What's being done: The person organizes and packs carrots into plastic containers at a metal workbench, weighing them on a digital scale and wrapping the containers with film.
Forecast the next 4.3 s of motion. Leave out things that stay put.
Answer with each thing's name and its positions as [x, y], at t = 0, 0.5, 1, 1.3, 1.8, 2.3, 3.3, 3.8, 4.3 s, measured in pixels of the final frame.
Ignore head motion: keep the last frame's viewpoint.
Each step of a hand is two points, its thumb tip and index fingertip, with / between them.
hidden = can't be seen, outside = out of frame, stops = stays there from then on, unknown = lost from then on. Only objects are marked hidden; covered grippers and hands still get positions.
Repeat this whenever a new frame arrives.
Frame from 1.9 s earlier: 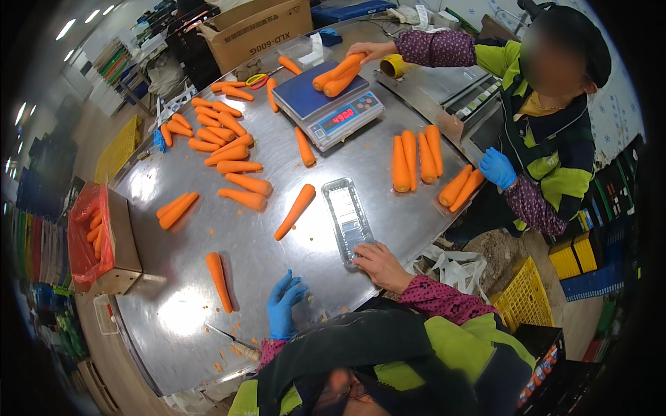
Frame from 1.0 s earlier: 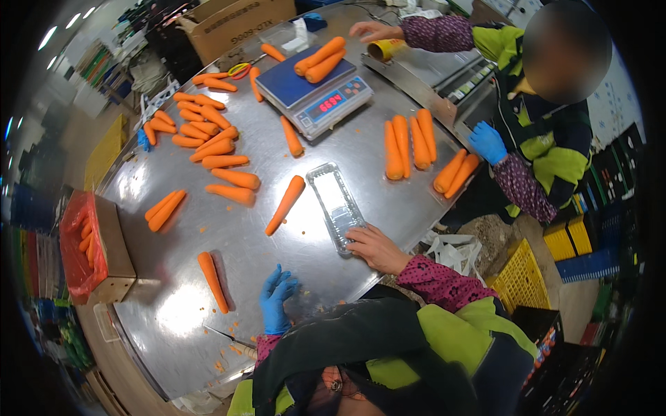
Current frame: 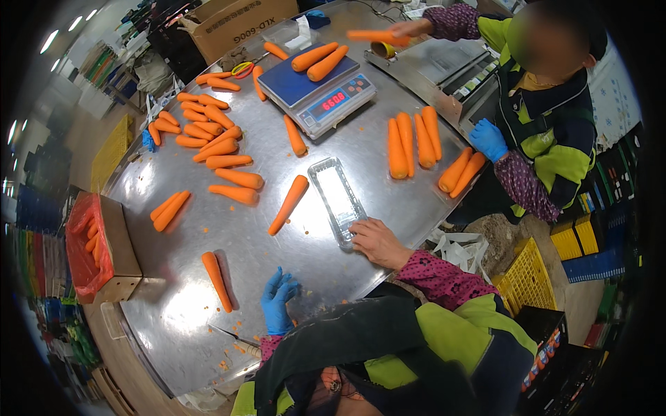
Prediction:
thick orange carrot: [313, 57] [313, 57] [313, 57] [310, 65] [315, 75] [285, 195] [256, 304] [275, 298] [289, 290]
thick orange carrot: [328, 63] [328, 63] [328, 63] [315, 67] [319, 85] [314, 228] [241, 293] [265, 285] [289, 269]
left hand: [286, 284]/[279, 270] [287, 254]/[261, 240] [289, 259]/[264, 248] [290, 262]/[268, 248] [288, 255]/[272, 242] [282, 248]/[258, 233] [227, 297]/[237, 264] [243, 289]/[258, 258] [259, 288]/[273, 251]
right hand: [356, 249]/[356, 242] [360, 138]/[344, 123] [340, 60]/[311, 45] [336, 69]/[320, 52] [329, 104]/[330, 80] [320, 234]/[304, 208] [285, 309]/[271, 278] [296, 298]/[286, 263] [315, 291]/[307, 254]

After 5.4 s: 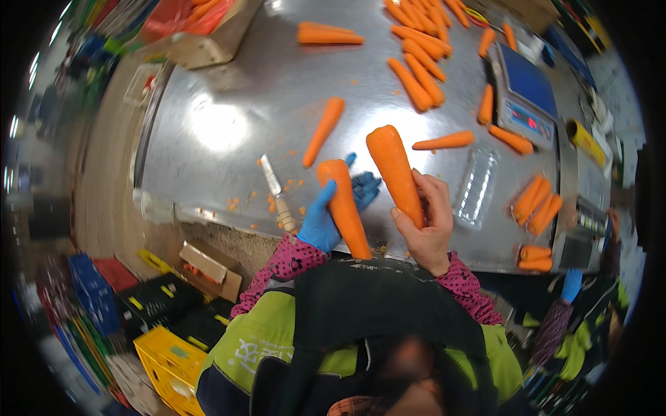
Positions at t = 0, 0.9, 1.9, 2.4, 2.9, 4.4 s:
thick orange carrot: [346, 208] [200, 296] [310, 196] [365, 175] [342, 167] [355, 158]
thick orange carrot: [395, 175] [204, 281] hidden hidden hidden hidden
slender orange carrot: [444, 141] [444, 141] [444, 141] [406, 145] [407, 172] [407, 172]
tapered orange carrot: [330, 37] [330, 37] [330, 37] [330, 37] [330, 37] [313, 67]
tapered orange carrot: [410, 85] [410, 85] [410, 85] [410, 85] [408, 88] [381, 83]
left hand: [338, 186]/[357, 166] [194, 289]/[199, 279] [289, 176]/[328, 176] [368, 176]/[359, 162] [344, 177]/[332, 156] [320, 78]/[310, 64]
right hand: [397, 211]/[412, 174] [285, 234]/[269, 228] [454, 171]/[452, 156] [420, 153]/[418, 141] [421, 97]/[427, 83] [377, 149]/[361, 133]

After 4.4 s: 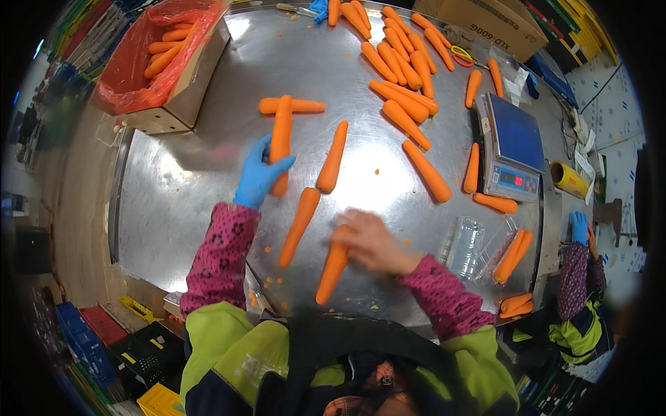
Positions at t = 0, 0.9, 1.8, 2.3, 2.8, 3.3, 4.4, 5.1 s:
thick orange carrot: [334, 267] [331, 244] [413, 297] [470, 282] [517, 127] [524, 139] [524, 139] [512, 127]
slender orange carrot: [387, 259] [387, 259] [387, 259] [387, 259] [387, 259] [388, 260] [329, 260] [311, 271]
tapered orange carrot: [281, 146] [272, 198] stops
large orange carrot: [400, 102] [420, 136] [434, 276] [486, 268] [529, 122] [531, 141] [531, 141] [517, 122]
clear plastic tray: [491, 253] [491, 253] [491, 253] [491, 253] [491, 253] [491, 253] [506, 246] hidden
left hand: [290, 161]/[278, 139] [334, 266]/[319, 235] [411, 298]/[438, 294] [412, 284]/[437, 267] [369, 292]/[377, 271] [382, 284]/[396, 262] [314, 278]/[332, 260] [340, 287]/[359, 264]
right hand: [356, 244]/[338, 231] [432, 138]/[433, 144] [446, 289]/[419, 273] [489, 286]/[468, 253] [513, 144]/[520, 124] [508, 181]/[526, 161] [488, 257]/[489, 254] [500, 138]/[522, 123]

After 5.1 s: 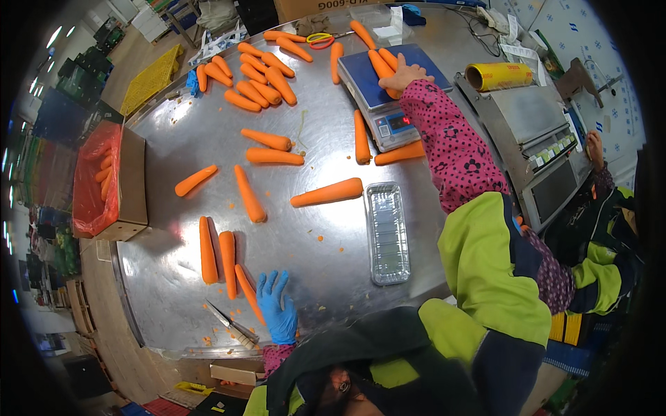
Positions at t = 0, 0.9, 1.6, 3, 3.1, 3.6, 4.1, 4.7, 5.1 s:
thick orange carrot: [383, 72] [323, 328] [310, 313] [348, 303] [358, 305] [467, 216] [461, 174] [512, 214] [500, 221]
large orange carrot: [393, 62] [346, 300] [316, 293] [455, 212] [455, 212] [447, 191] [441, 176] [501, 205] [489, 217]
clear plastic tray: hidden [439, 215] [443, 179] [459, 213] [459, 213] [452, 192] [448, 178] [503, 212] [492, 221]
left hand: [285, 299]/[287, 274] [315, 275]/[345, 245] [284, 273]/[302, 265] [323, 249]/[341, 237] [330, 247]/[354, 238] [380, 269]/[400, 273] [320, 279]/[335, 269] [297, 289]/[311, 279] [290, 286]/[301, 275]
right hand: [382, 90]/[403, 59] [378, 312]/[319, 294] [429, 195]/[435, 178] [392, 273]/[390, 254] [375, 303]/[366, 289] [439, 213]/[461, 193] [425, 187]/[449, 173] [479, 199]/[501, 194] [433, 171]/[436, 149]

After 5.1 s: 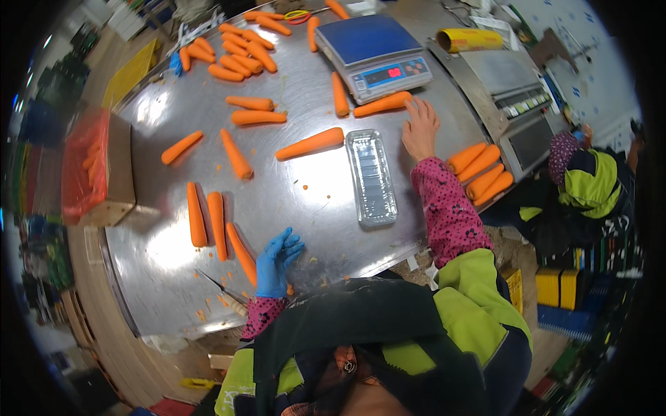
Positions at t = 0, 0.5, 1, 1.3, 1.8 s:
long orange carrot: [311, 144] [311, 144] [302, 149] [292, 150] [352, 224]
long orange carrot: [383, 104] [385, 116] [302, 146] [296, 140] [333, 225]
left hand: [279, 240]/[290, 231] [270, 248]/[276, 237] [289, 233]/[299, 223] [263, 245]/[273, 235] [214, 244]/[208, 233]
right hand: [410, 123]/[410, 102] [404, 119]/[399, 106] [333, 144]/[319, 133] [321, 154]/[315, 137] [375, 222]/[345, 202]

